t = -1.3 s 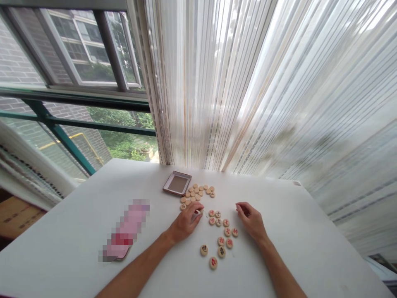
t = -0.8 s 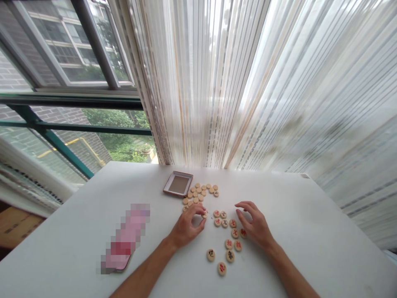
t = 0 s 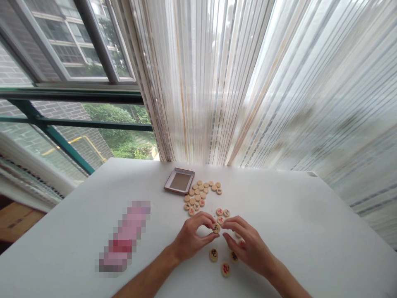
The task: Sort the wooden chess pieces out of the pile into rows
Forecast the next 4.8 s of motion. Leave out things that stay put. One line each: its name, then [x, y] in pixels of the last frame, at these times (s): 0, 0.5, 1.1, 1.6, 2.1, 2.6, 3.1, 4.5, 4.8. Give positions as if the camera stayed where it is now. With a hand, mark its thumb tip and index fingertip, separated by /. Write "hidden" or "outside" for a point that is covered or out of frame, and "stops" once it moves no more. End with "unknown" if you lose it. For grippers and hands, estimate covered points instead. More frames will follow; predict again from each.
round wooden chess piece with black character: [216, 228] [220, 231] [219, 230] [206, 212] [204, 213] [202, 215] stops
left hand: [217, 236]/[213, 231] [218, 236]/[220, 223] [220, 235]/[222, 226] [206, 215]/[206, 208] [211, 224]/[209, 223] [201, 214]/[202, 215] [191, 213]/[194, 208] [206, 226]/[210, 227] [210, 232]/[212, 234]
right hand: [229, 235]/[222, 230] [224, 237]/[220, 229] [223, 237]/[220, 229] [247, 213]/[243, 209] [241, 218]/[236, 214] [241, 219]/[236, 214] [240, 218]/[236, 215] [238, 231]/[233, 230] [232, 279]/[222, 280]

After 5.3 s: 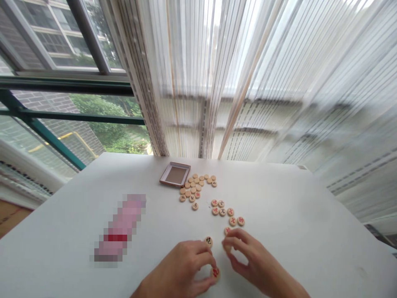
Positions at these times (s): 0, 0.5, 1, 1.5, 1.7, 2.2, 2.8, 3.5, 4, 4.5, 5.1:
round wooden chess piece with red character: [215, 273] [216, 266] [217, 260] [218, 255] stops
left hand: [213, 277]/[219, 273] [220, 265]/[226, 264] [217, 261]/[223, 257] [217, 209]/[221, 205] [227, 181]/[228, 180] [218, 244]/[224, 240] [219, 257]/[230, 246] [224, 275]/[232, 245] [223, 273]/[231, 241] unknown
right hand: [232, 251]/[223, 246] [234, 207]/[229, 203] [237, 207]/[233, 202] [239, 202]/[237, 197] [241, 201]/[240, 195] [235, 215]/[236, 207] [230, 225]/[230, 216] [231, 227]/[231, 215] [239, 218]/[240, 214] [241, 226]/[242, 218] [234, 210]/[237, 209]

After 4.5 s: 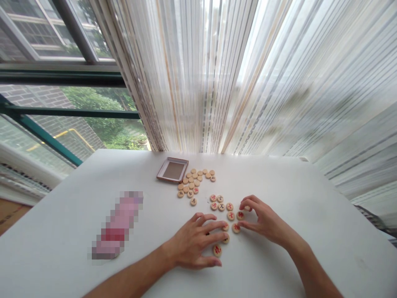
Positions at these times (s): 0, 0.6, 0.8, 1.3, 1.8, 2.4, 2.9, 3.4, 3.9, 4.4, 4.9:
right hand: [240, 222]/[241, 213] [233, 205]/[236, 204] [232, 205]/[236, 204] [235, 210]/[239, 206] [239, 215]/[242, 210] [240, 219]/[243, 213] [238, 221]/[242, 216] [242, 212]/[245, 210] [242, 214]/[245, 211] [244, 210]/[246, 210] [244, 209]/[246, 208]

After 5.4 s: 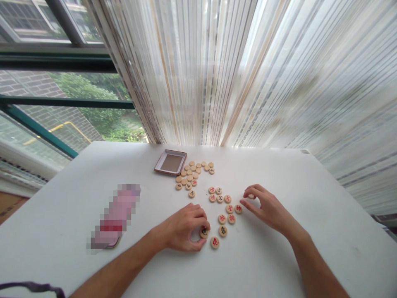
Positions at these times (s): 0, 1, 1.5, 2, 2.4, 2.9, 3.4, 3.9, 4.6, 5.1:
round wooden chess piece with plain face: [251, 196] [252, 195] [253, 195] [253, 195] [251, 196] hidden hidden hidden [211, 185] hidden
left hand: [203, 239]/[210, 232] [215, 253]/[216, 239] [202, 236]/[207, 227] [203, 237]/[208, 229] [203, 221]/[212, 211] [206, 212]/[217, 199] [205, 211]/[217, 198] [205, 211]/[217, 196] [210, 188]/[212, 183] [205, 196]/[206, 193]
right hand: [244, 201]/[246, 200] [245, 198]/[246, 198] [246, 198]/[246, 198] [246, 198]/[246, 197] [244, 200]/[244, 199] [229, 213]/[230, 210] [227, 214]/[229, 210] [232, 206]/[231, 204] [215, 193]/[214, 187] [208, 201]/[209, 202]

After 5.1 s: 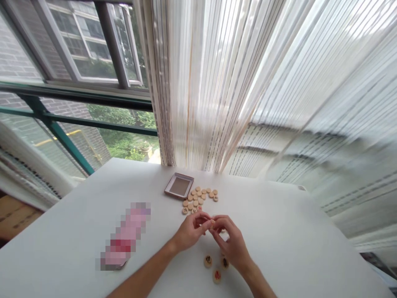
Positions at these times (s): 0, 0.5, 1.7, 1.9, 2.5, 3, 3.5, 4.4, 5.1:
left hand: [212, 224]/[212, 221] [212, 233]/[208, 231] [211, 233]/[211, 225] [210, 233]/[211, 226] [212, 239]/[214, 229] [211, 238]/[212, 228] [210, 236]/[212, 225] [211, 236]/[208, 232] [210, 234]/[211, 227]
right hand: [214, 229]/[214, 230] [211, 237]/[208, 232] [215, 236]/[211, 230] [215, 236]/[211, 230] [213, 233]/[213, 233] [217, 230]/[214, 230] [215, 235]/[212, 230] [211, 240]/[209, 237] [213, 237]/[211, 233]

